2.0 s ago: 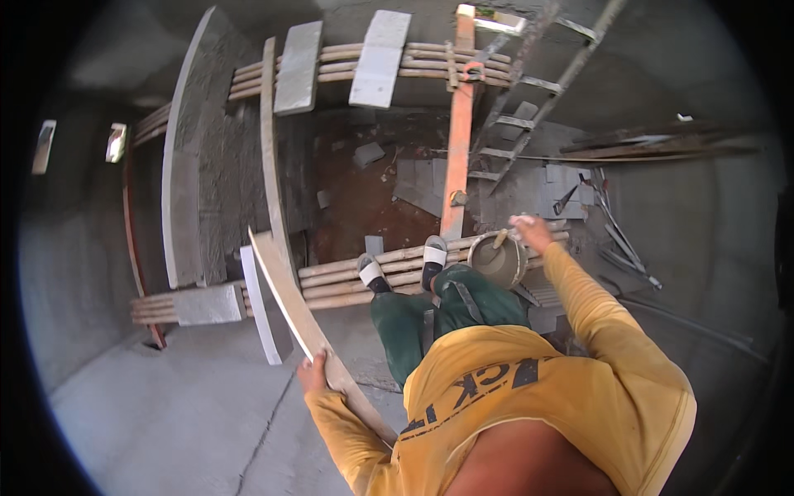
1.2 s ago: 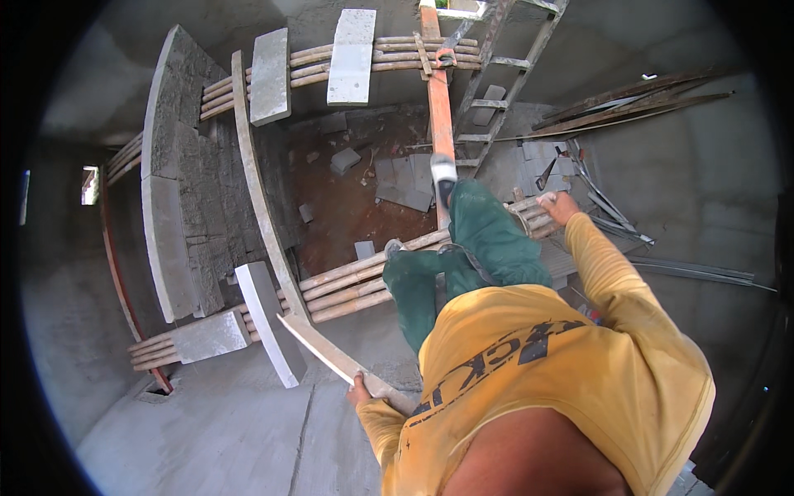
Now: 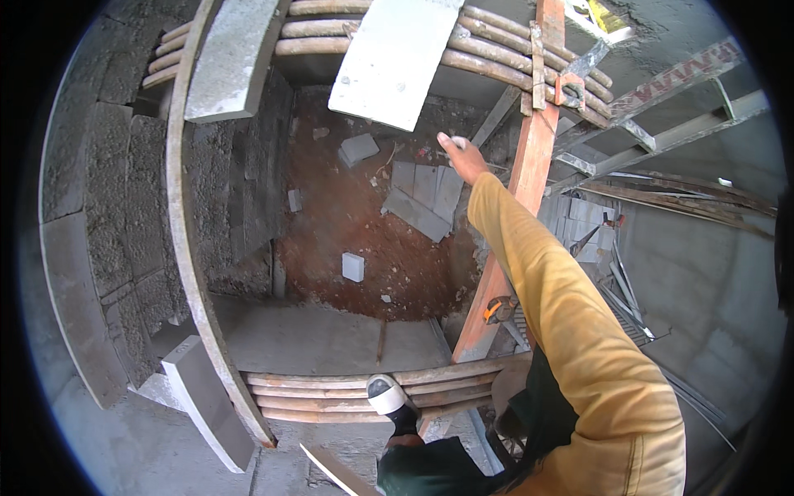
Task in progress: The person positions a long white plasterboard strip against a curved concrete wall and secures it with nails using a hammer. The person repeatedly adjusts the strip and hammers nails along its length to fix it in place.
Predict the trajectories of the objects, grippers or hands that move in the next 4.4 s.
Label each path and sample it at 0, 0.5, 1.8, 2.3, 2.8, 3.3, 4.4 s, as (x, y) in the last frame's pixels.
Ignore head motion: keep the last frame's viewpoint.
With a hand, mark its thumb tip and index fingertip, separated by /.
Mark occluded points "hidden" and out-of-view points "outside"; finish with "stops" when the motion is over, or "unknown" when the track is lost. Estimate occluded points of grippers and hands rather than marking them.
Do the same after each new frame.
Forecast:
white concrete block: (395, 52) (395, 63) (415, 60) (424, 55) (431, 47) (438, 55) (444, 51)
left hand: outside outside (397, 392)/(387, 394) (390, 388)/(378, 388) (386, 384)/(373, 382) (385, 390)/(372, 387) (381, 391)/(369, 389)
right hand: (439, 137)/(454, 142) (411, 90)/(421, 101) (393, 57)/(407, 33) (387, 54)/(433, 24) (419, 35)/(449, 25) (467, 68)/(490, 64) (436, 106)/(462, 85)

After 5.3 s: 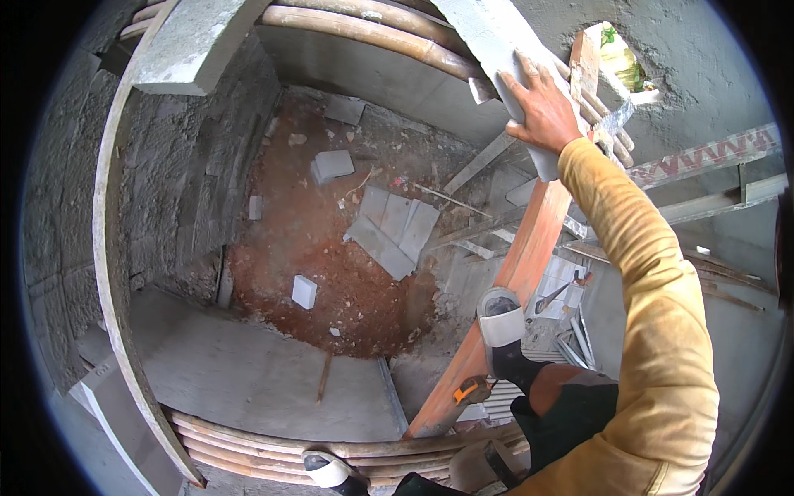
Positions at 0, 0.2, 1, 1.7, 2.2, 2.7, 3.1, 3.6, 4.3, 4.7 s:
white concrete block: (511, 68) (513, 71) (470, 81) (565, 80) (554, 93) stops
metal-handled hammer: (480, 87) (480, 87) (480, 87) (480, 87) (480, 87) (466, 32) (468, 37) outside hidden hidden
left hand: (316, 456)/(309, 453) (317, 456)/(309, 452) (321, 456)/(314, 451) (317, 445)/(313, 442) (313, 441)/(312, 439) (317, 452)/(315, 448) outside outside outside unknown
right hand: (517, 121)/(504, 70) (516, 120)/(503, 72) (493, 104)/(497, 49) (586, 72)/(599, 59) (582, 102)/(581, 110) (460, 81)/(475, 69) (483, 57)/(475, 47) outside unknown

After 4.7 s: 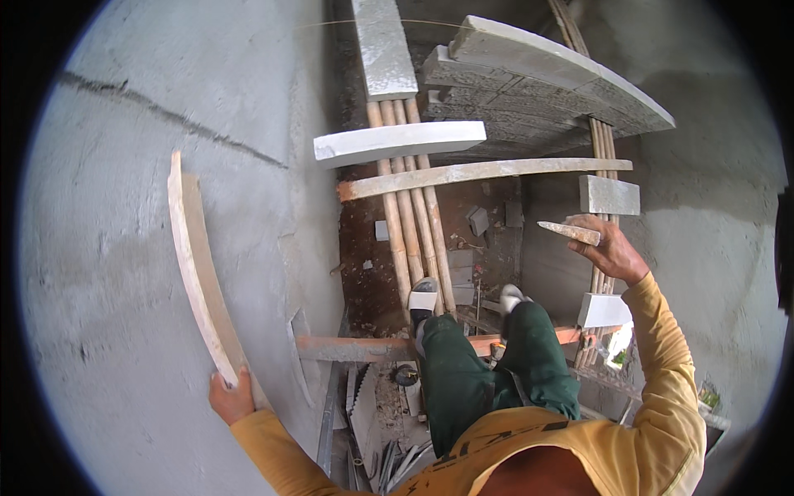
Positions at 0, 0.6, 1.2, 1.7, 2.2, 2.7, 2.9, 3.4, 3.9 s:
long pale wooden strip: (221, 329) (219, 322) (223, 330) (222, 331) (307, 303) (347, 275) (362, 272) (372, 359) (387, 357)
metal-handled hammer: (578, 232) (485, 188) (521, 174) (487, 191) (430, 262) (435, 169) (417, 115) (393, 69) (383, 69)
left hand: (241, 368)/(230, 377) (244, 375)/(231, 379) (244, 381)/(231, 382) (243, 375)/(228, 378) (324, 331)/(309, 338) (361, 300)/(348, 311) (378, 299)/(369, 313) (392, 374)/(385, 388) (404, 370)/(399, 387)
right hand: (569, 246)/(569, 226) (487, 203)/(493, 205) (522, 191)/(530, 193) (492, 210)/(496, 208) (444, 283)/(438, 277) (444, 196)/(441, 190) (431, 144)/(435, 152) (388, 81)/(396, 80) (406, 160)/(395, 130)

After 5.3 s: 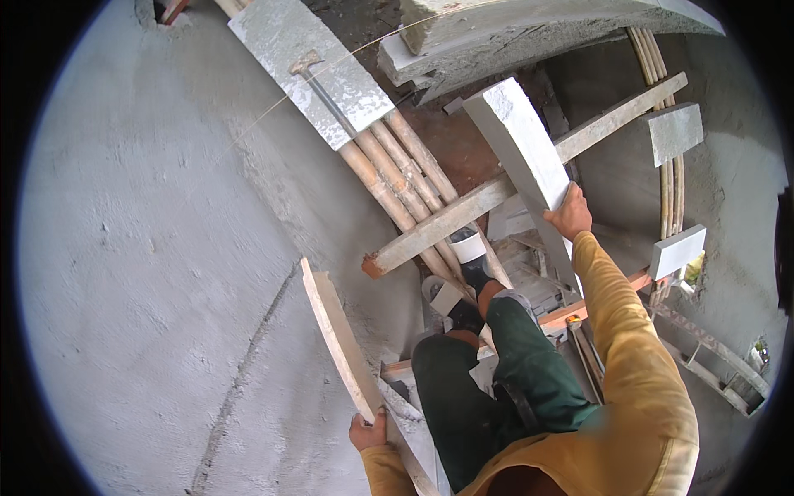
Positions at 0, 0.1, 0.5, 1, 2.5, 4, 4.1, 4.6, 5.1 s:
long pale wooden strip: (362, 387) (356, 379) (333, 331) (285, 201) (290, 79) (290, 106) (288, 105) (293, 97) (291, 76)
metal-handled hammer: (324, 97) (324, 97) (324, 97) (324, 97) (324, 97) (324, 97) (324, 97) (337, 84) (352, 88)
white concrete block: (533, 174) (530, 172) (523, 164) (523, 166) (530, 307) hidden hidden hidden hidden
left hand: (382, 411)/(371, 417) (375, 406)/(365, 412) (348, 361)/(329, 369) (294, 228)/(279, 237) (306, 109)/(282, 113) (283, 88)/(274, 100) (281, 88)/(275, 100) (284, 77)/(275, 92) (285, 57)/(276, 78)
right hand: (547, 215)/(571, 185) (540, 215)/(564, 186) (531, 215)/(557, 191) (530, 222)/(558, 200) (521, 326)/(536, 332) (429, 128)/(433, 115) (367, 115)/(376, 98) (360, 116)/(370, 102) (376, 120)/(385, 107)

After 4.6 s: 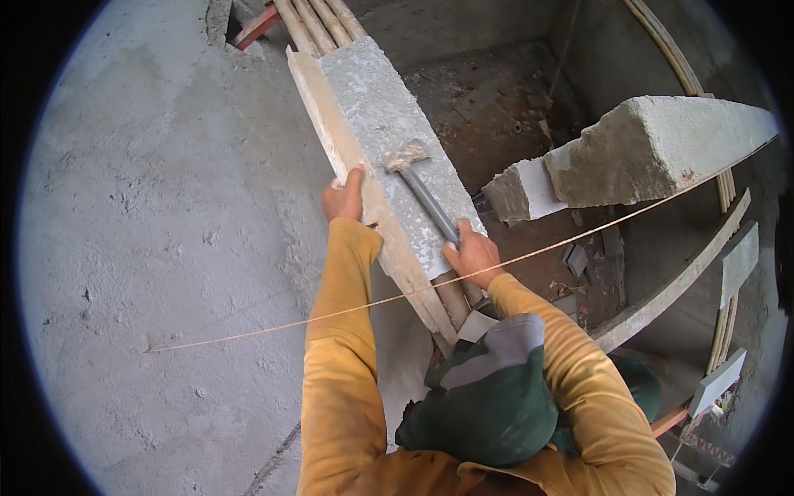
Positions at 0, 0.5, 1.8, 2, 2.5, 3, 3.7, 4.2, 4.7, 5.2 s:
long pale wooden strip: (365, 196) (367, 167) (392, 151) (414, 148) (432, 155) (445, 182) (496, 270) (477, 243) (469, 279) (480, 262)
metal-handled hammer: (426, 198) (444, 209) (452, 217) stops
bunch of nails: hidden hidden (376, 214) (368, 169) (379, 170) (374, 184) stops
left hand: (358, 167)/(342, 181) (364, 140)/(348, 163) (360, 179)/(360, 174) (370, 163)/(367, 157) (390, 167)/(379, 162) (358, 186)/(342, 180) (347, 237)/(356, 223) (362, 257)/(370, 244) (369, 290)/(375, 275) (376, 281)/(377, 265)
right hand: (446, 248)/(460, 230) (464, 257)/(477, 240) (416, 248)/(438, 195) (443, 247)/(462, 192) (469, 269)/(491, 213) (504, 300)/(516, 241) (613, 332)/(611, 297) (572, 298)/(565, 276) (563, 260)/(552, 255) (568, 249)/(558, 239)

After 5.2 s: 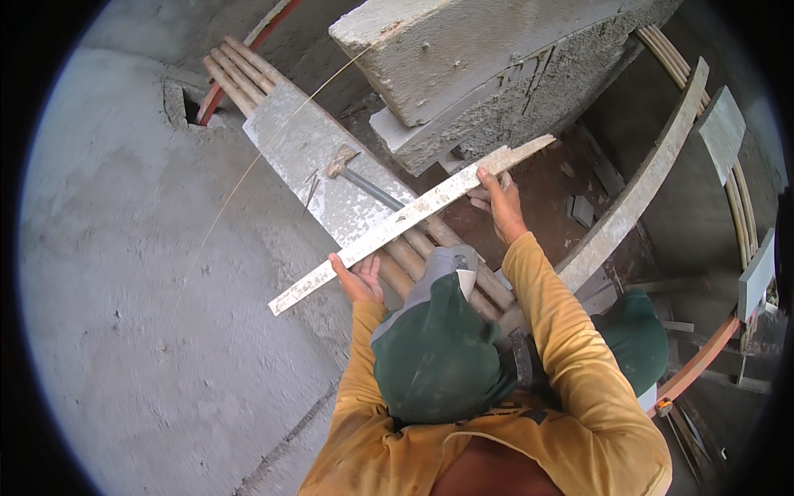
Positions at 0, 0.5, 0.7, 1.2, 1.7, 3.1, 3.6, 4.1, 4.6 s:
long pale wooden strip: (412, 213) (365, 194) (368, 196) (343, 228) (348, 220) (369, 221) (358, 217) (352, 216) (347, 209)
left hand: (328, 257)/(340, 250) (281, 262)/(292, 252) (290, 265)/(299, 261) (279, 284)/(290, 277) (269, 292)/(279, 286) (273, 288)/(280, 275) (263, 290)/(276, 279) (262, 302)/(275, 299) (256, 303)/(266, 298)
right hand: (482, 168)/(483, 168) (441, 133)/(454, 136) (453, 127)/(469, 130) (460, 128)/(465, 130) (460, 133)/(456, 138) (472, 127)/(461, 131) (458, 118)/(455, 126) (437, 132)/(445, 129) (429, 130)/(446, 128)

